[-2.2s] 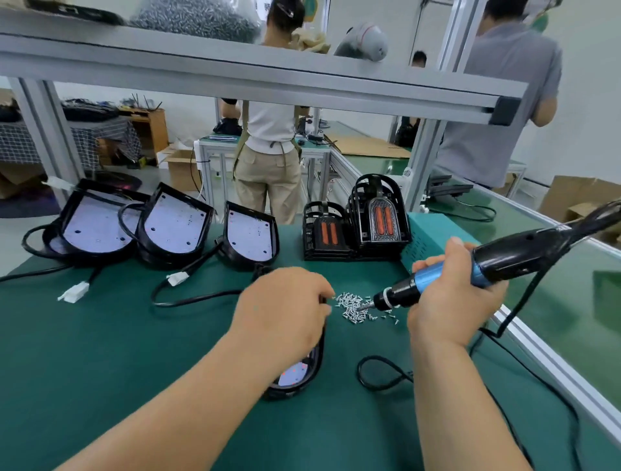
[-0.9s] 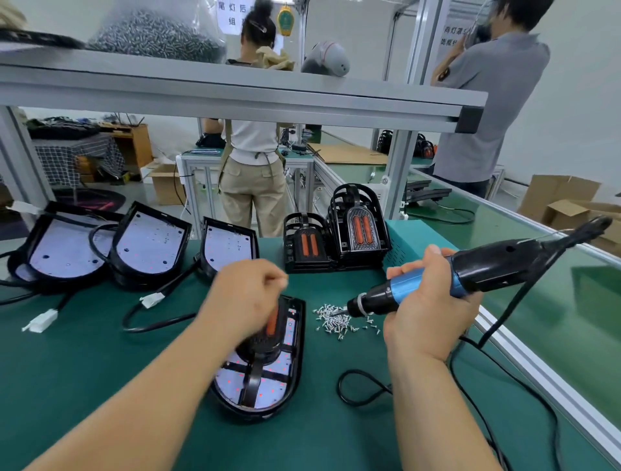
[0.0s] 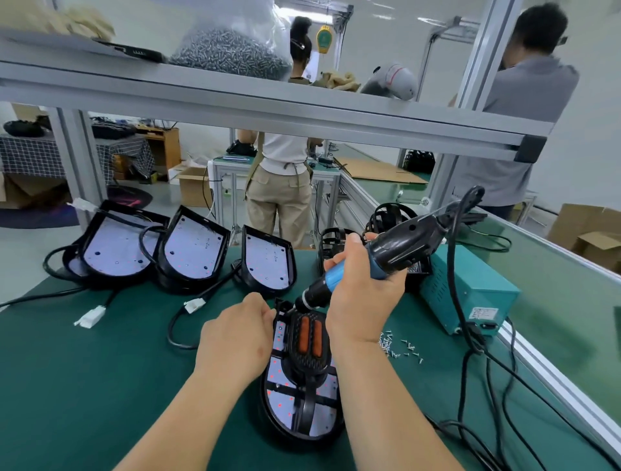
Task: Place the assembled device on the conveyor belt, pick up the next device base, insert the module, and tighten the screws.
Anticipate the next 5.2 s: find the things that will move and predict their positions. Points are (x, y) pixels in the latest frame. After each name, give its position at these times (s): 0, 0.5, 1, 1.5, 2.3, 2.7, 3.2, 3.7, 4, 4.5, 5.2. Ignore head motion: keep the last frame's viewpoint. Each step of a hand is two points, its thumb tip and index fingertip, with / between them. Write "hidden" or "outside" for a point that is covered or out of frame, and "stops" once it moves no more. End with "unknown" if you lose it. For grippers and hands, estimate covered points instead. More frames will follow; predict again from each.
blue and black electric screwdriver: (371, 259) (375, 259) (380, 266) (381, 274) (460, 320) (466, 313) (462, 310) (448, 308) (431, 309) (424, 309) (425, 307)
assembled black lamp with orange strips: (303, 371) (304, 371) (303, 380) (303, 392) (314, 405) (314, 405) (314, 405) (314, 401) (313, 400) (311, 396) (312, 392)
left hand: (269, 303)/(264, 317) (267, 304)/(264, 320) (276, 309)/(271, 328) (272, 321)/(271, 336) (306, 332)/(305, 329) (318, 353)/(321, 343) (339, 366)/(341, 347) (334, 378)/(347, 362) (334, 374)/(347, 355) (335, 372)/(348, 351) (341, 375)/(355, 349)
right hand: (351, 236)/(363, 243) (353, 235)/(364, 243) (360, 243)/(369, 251) (359, 249)/(368, 258) (462, 287)/(457, 297) (456, 281)/(452, 285) (445, 277)/(445, 283) (421, 280)/(426, 286) (403, 285)/(410, 286) (396, 285)/(403, 289) (394, 287)/(401, 293)

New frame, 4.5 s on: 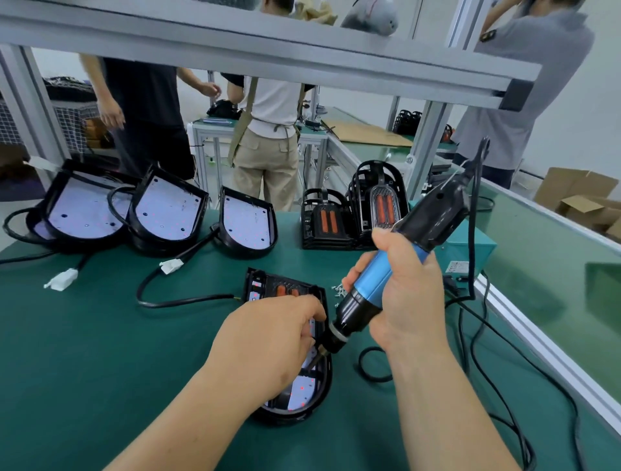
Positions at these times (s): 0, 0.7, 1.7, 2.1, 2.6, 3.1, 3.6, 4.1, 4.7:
blue and black electric screwdriver: (396, 257) (403, 252) (401, 258) (402, 257) (441, 280) (416, 295) (380, 297) (369, 292) (369, 296)
assembled black lamp with orange strips: (286, 345) (287, 341) (286, 346) (286, 347) (286, 345) (286, 345) (286, 345) (284, 340) (269, 354)
left hand: (310, 323)/(323, 303) (316, 324)/(330, 300) (312, 325)/(325, 310) (311, 328)/(323, 316) (355, 285)/(352, 284) (334, 267)/(347, 261) (167, 273)/(169, 259) (141, 290)/(152, 293) (124, 195)/(138, 194)
right hand: (368, 235)/(376, 240) (366, 236)/(375, 244) (369, 237)/(377, 242) (374, 235)/(381, 243) (432, 243)/(425, 255) (398, 262)/(395, 278) (366, 287)/(375, 293) (351, 288)/(372, 293) (211, 314)/(270, 258)

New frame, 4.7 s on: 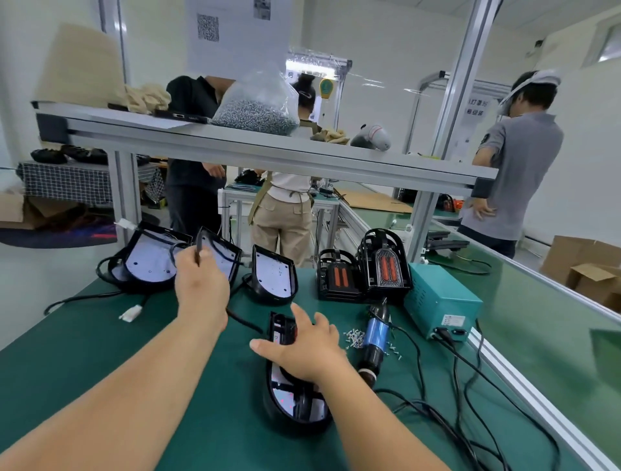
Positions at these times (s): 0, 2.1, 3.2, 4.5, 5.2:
assembled black lamp with orange strips: (297, 374) (217, 282) (467, 326) outside outside
left hand: (200, 250)/(206, 249) (201, 277)/(214, 252) (413, 296)/(410, 283) outside (524, 331)/(513, 315)
right hand: (252, 342)/(294, 303) (257, 258)/(248, 258) (515, 322)/(475, 308) outside (587, 378)/(591, 367)

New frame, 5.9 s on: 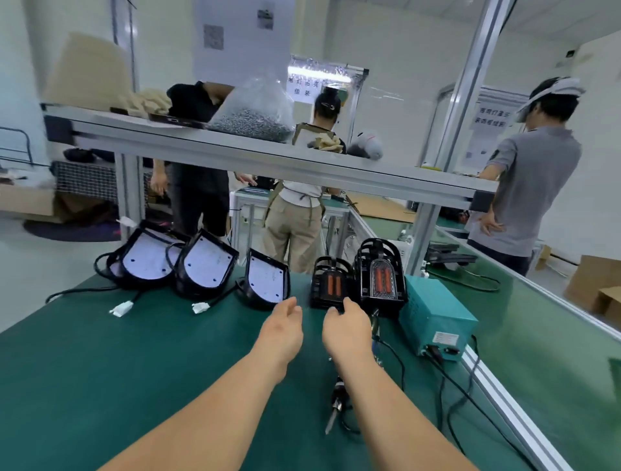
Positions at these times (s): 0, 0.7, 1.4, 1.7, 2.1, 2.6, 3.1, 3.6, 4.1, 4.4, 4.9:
black lamp base with white LED board: (266, 281) (264, 279) (264, 279) (267, 290) (236, 298) (222, 338) (225, 351) (227, 344) (229, 337) stops
left hand: (294, 305)/(293, 293) (244, 292)/(231, 292) (255, 295)/(253, 295) (248, 291)/(255, 307) (222, 272)/(264, 289) (185, 278)/(208, 294) (191, 318)/(208, 320) (197, 312)/(208, 314) (199, 309)/(209, 311) stops
right hand: (335, 308)/(346, 299) (281, 304)/(289, 301) (282, 287)/(294, 297) (296, 295)/(291, 301) (276, 284)/(255, 291) (259, 318)/(246, 319) (258, 322)/(271, 332) (312, 290)/(329, 282) (321, 287)/(334, 285) (310, 293)/(326, 286) (322, 304)/(314, 283)

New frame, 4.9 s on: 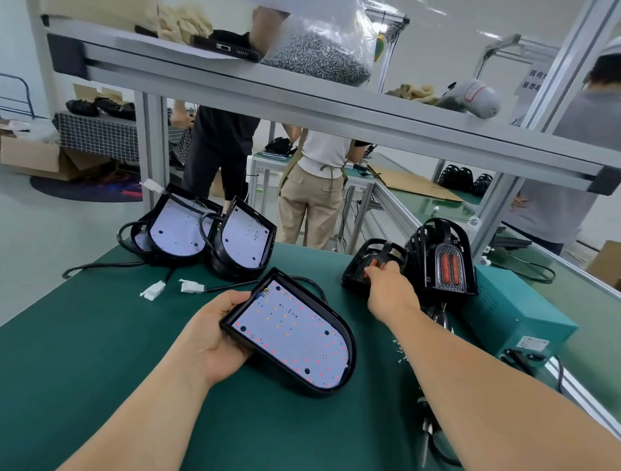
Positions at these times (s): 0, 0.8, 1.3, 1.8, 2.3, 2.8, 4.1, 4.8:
black lamp base with white LED board: (289, 332) (303, 316) (329, 334) (307, 346) (299, 342) (303, 346) (309, 353) (316, 332)
black module with orange strips: (376, 262) (351, 246) (321, 285) (321, 332) (332, 306) (369, 266) (384, 286) (384, 286)
black module with orange strips: hidden (346, 255) (330, 304) (287, 305) (293, 319) (299, 330) (310, 332) (317, 312)
left hand: (255, 299)/(263, 299) (268, 296)/(279, 295) (265, 303)/(276, 303) (265, 300)/(281, 295) (267, 303)/(283, 305) (260, 303)/(275, 306) (286, 292)/(270, 334) (301, 303)/(323, 313)
right hand: (379, 293)/(368, 267) (357, 254)/(358, 247) (276, 306)/(272, 292) (305, 274)/(323, 246) (326, 252)/(333, 270) (390, 270)/(388, 266) (350, 305)/(336, 329) (310, 333)/(323, 318)

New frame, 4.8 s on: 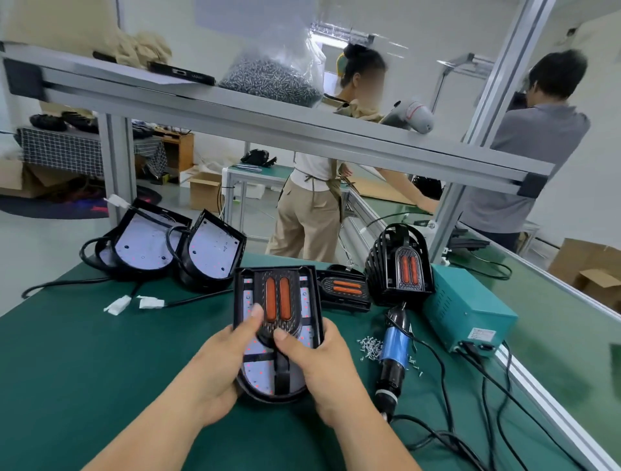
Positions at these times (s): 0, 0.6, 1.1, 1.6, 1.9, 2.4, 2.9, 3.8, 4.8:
blue and black electric screwdriver: (395, 350) (395, 350) (395, 350) (395, 350) (395, 350) (395, 350) (395, 350) (412, 355) (421, 328)
black lamp base with white LED board: (278, 335) (279, 350) (285, 326) (274, 333) (280, 338) (305, 350) (297, 353) (288, 361) (294, 350)
black module with orange strips: (278, 316) (279, 326) (288, 310) (277, 315) (281, 319) (308, 334) (299, 334) (290, 343) (306, 341)
left hand: (261, 308)/(286, 316) (136, 267)/(166, 258) (225, 290)/(250, 307) (274, 330)/(278, 328) (285, 353)/(288, 331) (309, 394)/(304, 347) (299, 364)/(297, 344) (291, 361)/(289, 355) (431, 315)/(404, 320)
right hand: (269, 336)/(285, 322) (289, 359)/(277, 332) (279, 332)/(295, 322) (264, 371)/(287, 331) (277, 344)/(294, 326) (314, 305)/(316, 309) (307, 301)/(308, 313) (400, 335)/(401, 342) (444, 306)/(394, 306)

